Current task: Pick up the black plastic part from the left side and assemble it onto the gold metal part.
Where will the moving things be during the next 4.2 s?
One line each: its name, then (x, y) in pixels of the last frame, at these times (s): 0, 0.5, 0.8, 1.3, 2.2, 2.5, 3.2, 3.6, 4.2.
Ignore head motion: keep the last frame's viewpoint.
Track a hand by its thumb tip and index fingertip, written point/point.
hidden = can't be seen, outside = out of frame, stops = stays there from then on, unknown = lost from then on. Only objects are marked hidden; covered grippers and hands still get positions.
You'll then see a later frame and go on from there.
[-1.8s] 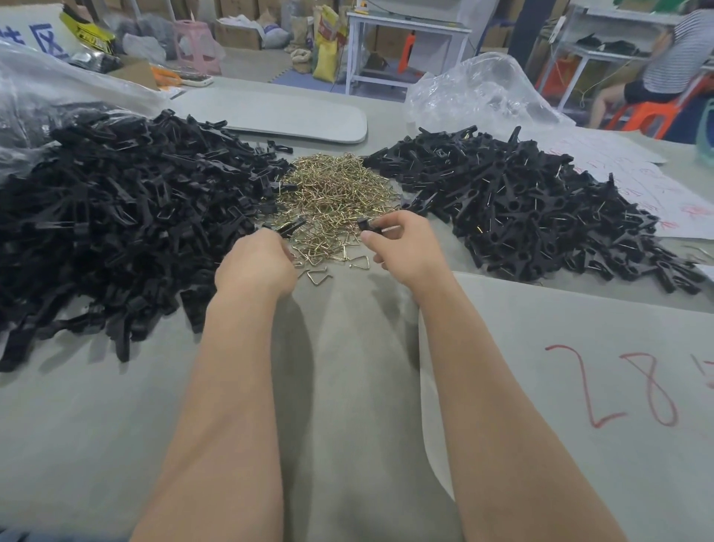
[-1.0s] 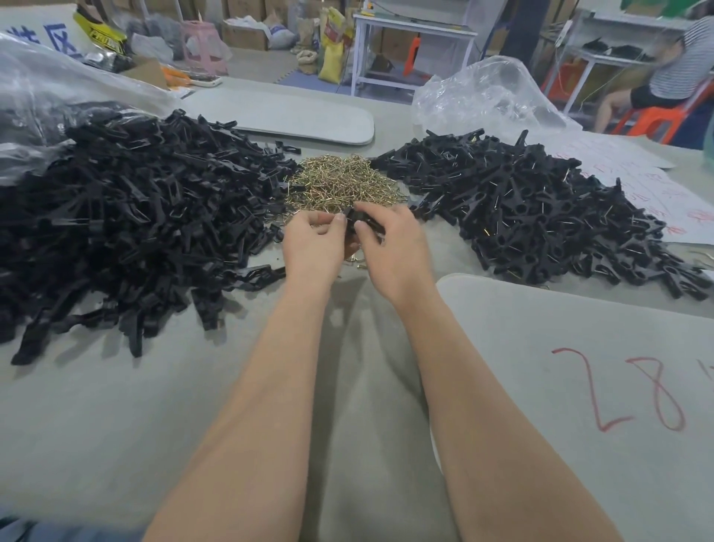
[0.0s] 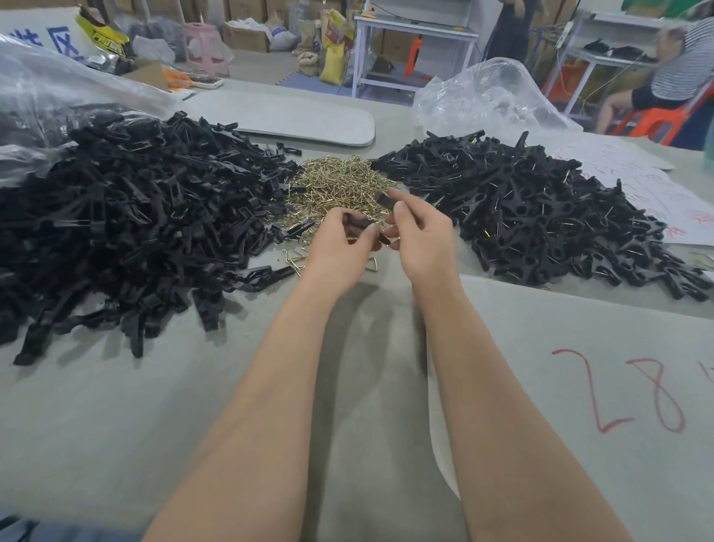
black plastic clip half: (386, 203) (374, 219) (375, 209) (369, 208) (309, 188) (304, 198) (362, 198) (373, 219) (383, 229)
black plastic clip half: (363, 225) (355, 218) (363, 215) (360, 207) (299, 185) (295, 196) (358, 203) (374, 232) (384, 242)
gold metal spring: hidden hidden hidden hidden hidden (346, 258) (394, 207) (407, 213) (393, 233)
left hand: (372, 223)/(365, 220) (362, 223)/(359, 210) (366, 218)/(369, 209) (365, 213)/(380, 207) (308, 193)/(311, 197) (302, 199)/(310, 203) (357, 216)/(350, 211) (364, 237)/(364, 220) (374, 244)/(378, 227)
right hand: (401, 205)/(387, 191) (377, 216)/(382, 199) (384, 210)/(380, 200) (379, 211)/(369, 200) (340, 256)/(352, 238) (344, 251)/(345, 251) (401, 209)/(396, 203) (409, 204)/(406, 207) (391, 225)/(397, 231)

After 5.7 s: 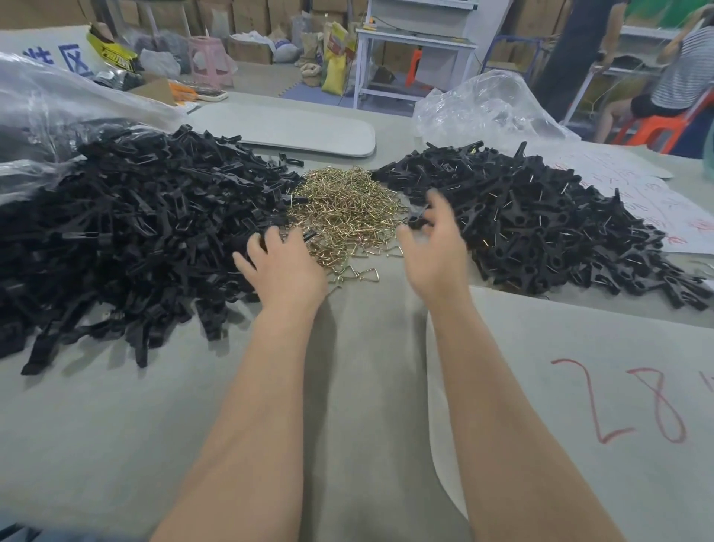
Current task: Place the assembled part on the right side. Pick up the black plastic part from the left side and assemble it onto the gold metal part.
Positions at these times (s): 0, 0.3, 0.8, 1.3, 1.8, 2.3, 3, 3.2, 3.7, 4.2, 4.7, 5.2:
black plastic clip half: hidden hidden (356, 238) (373, 262) (371, 243) (359, 225) (366, 227) (365, 222) (373, 227) (310, 195) (298, 198) (308, 198)
black plastic clip half: hidden hidden (378, 219) (417, 220) (383, 231) (381, 225) (379, 220) (376, 222) (381, 228) (318, 198) (302, 202) (313, 202)
left hand: (305, 258)/(293, 228) (303, 254)/(301, 246) (358, 239)/(363, 230) (366, 260)/(370, 238) (365, 243)/(372, 229) (364, 229)/(369, 224) (365, 228)/(371, 212) (367, 227)/(381, 218) (373, 217)/(379, 215) (316, 206)/(320, 208) (303, 203)/(307, 207) (329, 213)/(322, 215)
right hand: (401, 224)/(438, 184) (378, 240)/(382, 221) (366, 252)/(348, 214) (408, 223)/(412, 220) (383, 231)/(382, 225) (388, 222)/(381, 213) (389, 224)/(380, 210) (387, 226)/(376, 214) (386, 225)/(380, 221) (341, 275)/(350, 258) (333, 272)/(349, 263) (386, 233)/(380, 230)

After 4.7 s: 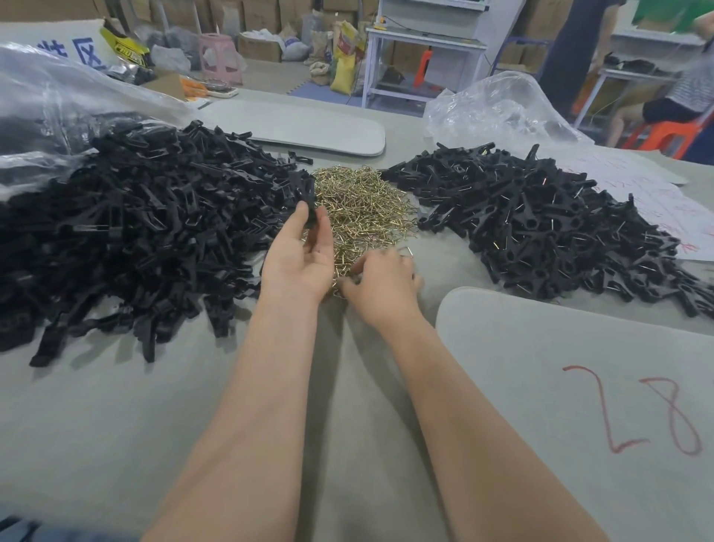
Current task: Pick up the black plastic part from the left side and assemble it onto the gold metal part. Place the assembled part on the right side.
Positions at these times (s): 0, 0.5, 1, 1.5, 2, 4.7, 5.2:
black plastic clip half: (308, 196) (318, 196) (387, 238) (392, 246) (412, 249) hidden hidden
black plastic clip half: (312, 200) (323, 201) (383, 225) (390, 234) (407, 238) hidden hidden
gold metal spring: hidden (389, 230) (423, 212) (402, 236) (416, 241) hidden hidden
left hand: (313, 201)/(317, 205) (339, 212)/(331, 213) (378, 244)/(376, 230) (378, 247)/(383, 232) (407, 256)/(404, 243) (304, 176)/(299, 151) (385, 245)/(394, 237)
right hand: (341, 272)/(357, 262) (396, 233)/(390, 230) (428, 205)/(424, 207) (403, 228)/(404, 232) (403, 225)/(379, 261) unknown

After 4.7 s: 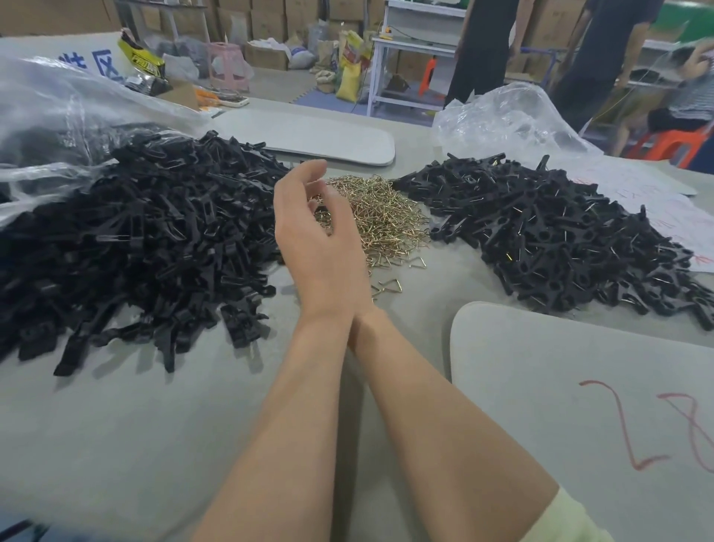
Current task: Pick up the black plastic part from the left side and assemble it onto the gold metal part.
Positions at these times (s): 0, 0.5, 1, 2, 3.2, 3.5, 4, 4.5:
black plastic clip half: hidden (404, 256) (386, 241) (403, 247) (388, 240) (393, 230) (316, 202) (328, 198)
black plastic clip half: hidden hidden (422, 239) (422, 241) (398, 239) (403, 239) (324, 199) (336, 202)
left hand: (325, 190)/(320, 166) (400, 256)/(408, 249) (385, 249)/(384, 237) (403, 256)/(416, 237) (388, 244)/(401, 232) (395, 225)/(401, 225) (315, 206)/(322, 213) (337, 212)/(341, 213)

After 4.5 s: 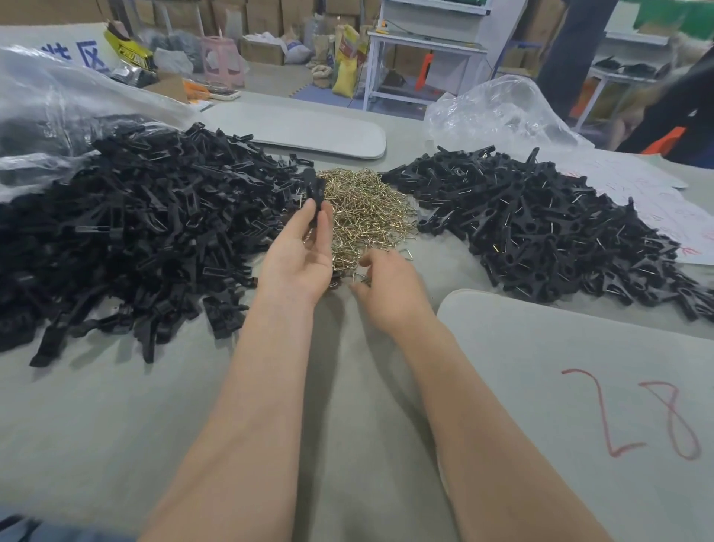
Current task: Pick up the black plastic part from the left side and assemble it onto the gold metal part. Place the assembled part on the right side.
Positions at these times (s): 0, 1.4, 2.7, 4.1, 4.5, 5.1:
black plastic clip half: (310, 188) (356, 220) (420, 252) hidden hidden hidden
black plastic clip half: (319, 192) (365, 229) (416, 240) hidden hidden hidden
gold metal spring: hidden (381, 252) (425, 242) hidden hidden hidden
left hand: (320, 202)/(324, 203) (362, 236)/(358, 227) (410, 261)/(416, 243) (388, 219)/(375, 193) (353, 147)/(359, 119) (332, 205)/(331, 192)
right hand: (352, 276)/(361, 260) (382, 249)/(382, 246) (424, 220)/(376, 253) (483, 219)/(554, 207) unknown

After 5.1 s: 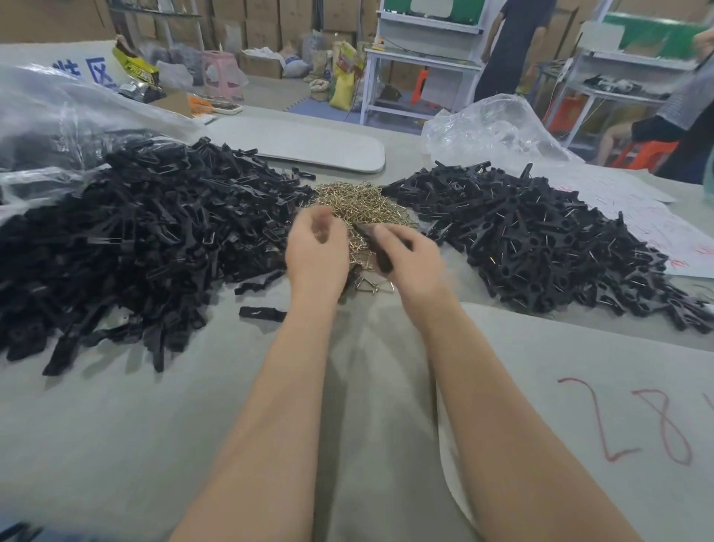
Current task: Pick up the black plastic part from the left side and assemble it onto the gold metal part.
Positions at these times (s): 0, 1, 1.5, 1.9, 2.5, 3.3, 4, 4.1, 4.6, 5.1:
black plastic clip half: (367, 234) (375, 247) (378, 244) (382, 239) (375, 236) (374, 235) (376, 235) (377, 236) (382, 239) (385, 243)
black plastic clip half: (382, 257) (385, 263) (398, 236) (399, 241) (393, 234) (391, 234) (397, 233) (394, 234) (396, 240) (400, 243)
left hand: (336, 219)/(335, 206) (383, 254)/(379, 259) (372, 246)/(380, 238) (374, 242)/(388, 242) (376, 239)/(379, 235) (378, 245)/(386, 240) (383, 245)/(388, 241) (383, 247)/(387, 243) (384, 246)/(391, 238) (379, 246)/(382, 242)
right hand: (372, 231)/(363, 230) (387, 251)/(380, 245) (405, 239)/(397, 236) (403, 249)/(403, 239) (393, 245)/(396, 230) (394, 248)/(396, 234) (399, 247)/(404, 231) (394, 248)/(398, 233) (399, 245)/(399, 236) (390, 252)/(396, 249)

